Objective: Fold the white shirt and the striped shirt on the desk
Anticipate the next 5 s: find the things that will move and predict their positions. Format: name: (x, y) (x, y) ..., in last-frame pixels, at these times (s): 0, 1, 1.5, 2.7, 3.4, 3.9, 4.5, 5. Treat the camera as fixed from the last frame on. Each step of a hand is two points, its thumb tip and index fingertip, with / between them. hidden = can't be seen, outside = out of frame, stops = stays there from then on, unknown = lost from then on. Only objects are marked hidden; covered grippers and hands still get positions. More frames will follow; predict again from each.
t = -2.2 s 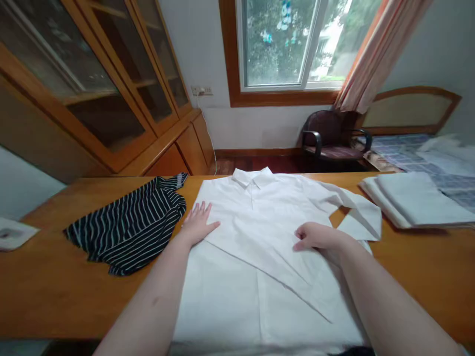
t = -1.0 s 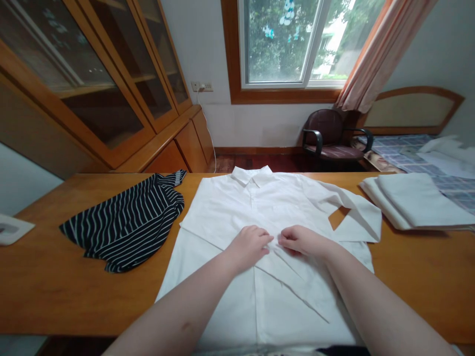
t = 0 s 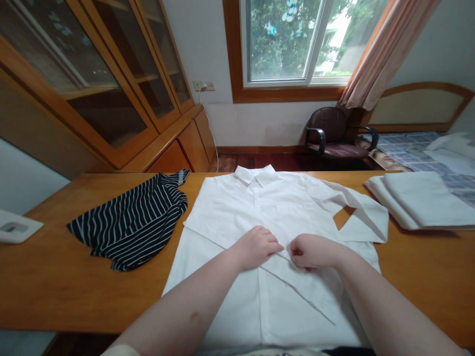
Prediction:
left hand: (276, 253)/(283, 252) (255, 224)/(257, 216) (272, 246)/(269, 219) (224, 202)/(217, 194) unknown
right hand: (302, 263)/(302, 267) (301, 275)/(306, 271) (292, 267)/(305, 266) (269, 273)/(259, 236) (285, 290)/(270, 249) (301, 303)/(283, 265) (365, 228)/(379, 224) (379, 222)/(380, 219)

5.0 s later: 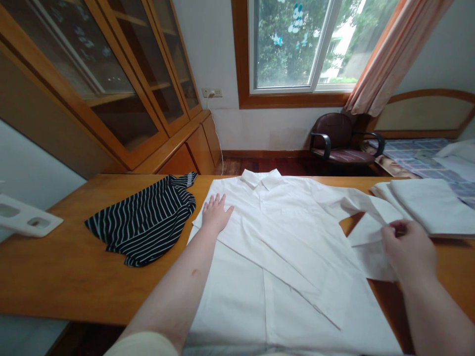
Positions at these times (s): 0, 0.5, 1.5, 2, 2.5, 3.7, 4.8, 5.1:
white collared shirt: (275, 254) (271, 253) (267, 252) stops
right hand: (385, 228)/(386, 225) (306, 215)/(306, 213) (334, 201)/(334, 201) (336, 203)/(330, 201) (323, 211)/(324, 202) (328, 213)/(325, 213) (324, 213)/(328, 214) (329, 207)/(328, 212)

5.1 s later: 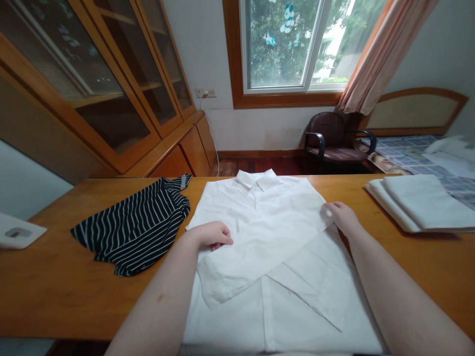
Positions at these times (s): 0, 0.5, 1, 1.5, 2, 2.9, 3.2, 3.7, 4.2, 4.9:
left hand: (234, 245)/(225, 245) (233, 245)/(227, 245) (232, 243)/(227, 244) (233, 243)/(228, 244) (233, 242)/(229, 244) (231, 242)/(227, 242) (228, 243)/(225, 241) stops
right hand: (325, 205)/(325, 211) (316, 193)/(322, 204) (313, 188)/(315, 190) (303, 183)/(309, 186) unknown

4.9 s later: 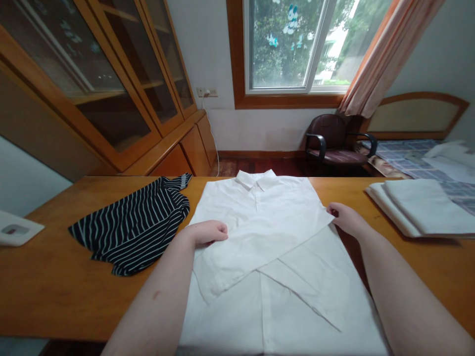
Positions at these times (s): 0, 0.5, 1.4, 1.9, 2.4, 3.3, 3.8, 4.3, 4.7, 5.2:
left hand: (225, 241)/(222, 241) (225, 241)/(222, 240) (207, 266)/(204, 261) (206, 262)/(198, 265) (260, 273)/(257, 249) (329, 259)/(326, 239) (323, 249)/(319, 235) (318, 245)/(313, 240) (322, 251)/(322, 243) (320, 250)/(321, 240)
right hand: (331, 219)/(328, 217) (328, 210)/(327, 216) (323, 207)/(324, 212) (320, 215)/(327, 219) (322, 206)/(323, 213) (321, 206)/(323, 211) (322, 205)/(324, 210) (323, 202)/(329, 214) (324, 221)/(333, 220) (327, 215)/(335, 222)

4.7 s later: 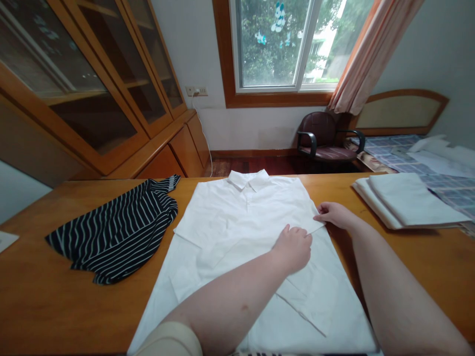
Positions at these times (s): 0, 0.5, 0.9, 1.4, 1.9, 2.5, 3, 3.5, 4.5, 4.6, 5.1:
left hand: (311, 248)/(310, 240) (309, 247)/(310, 236) (305, 243)/(305, 239) (303, 242)/(305, 239) (306, 243)/(305, 239) stops
right hand: (313, 217)/(322, 216) (315, 211)/(323, 218) (315, 220)/(328, 223) (310, 199)/(311, 204) (303, 206)/(299, 198) (305, 203)/(311, 195) (317, 205)/(322, 216) (317, 215)/(329, 224) (324, 221)/(328, 220) (319, 210)/(320, 209) (295, 213)/(298, 198)

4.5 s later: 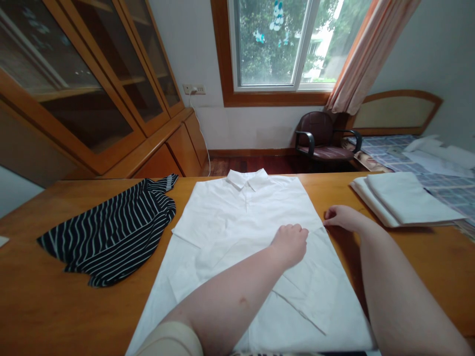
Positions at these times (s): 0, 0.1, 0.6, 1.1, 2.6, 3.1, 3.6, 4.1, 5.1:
left hand: (306, 243)/(305, 237) (306, 243)/(305, 238) (307, 244)/(304, 237) (289, 266)/(287, 238) (208, 270)/(210, 263) (202, 272)/(205, 274) (202, 272)/(206, 274) (202, 272)/(205, 275) (203, 276)/(212, 273)
right hand: (322, 220)/(326, 219) (317, 209)/(319, 208) (294, 212)/(297, 198) unknown

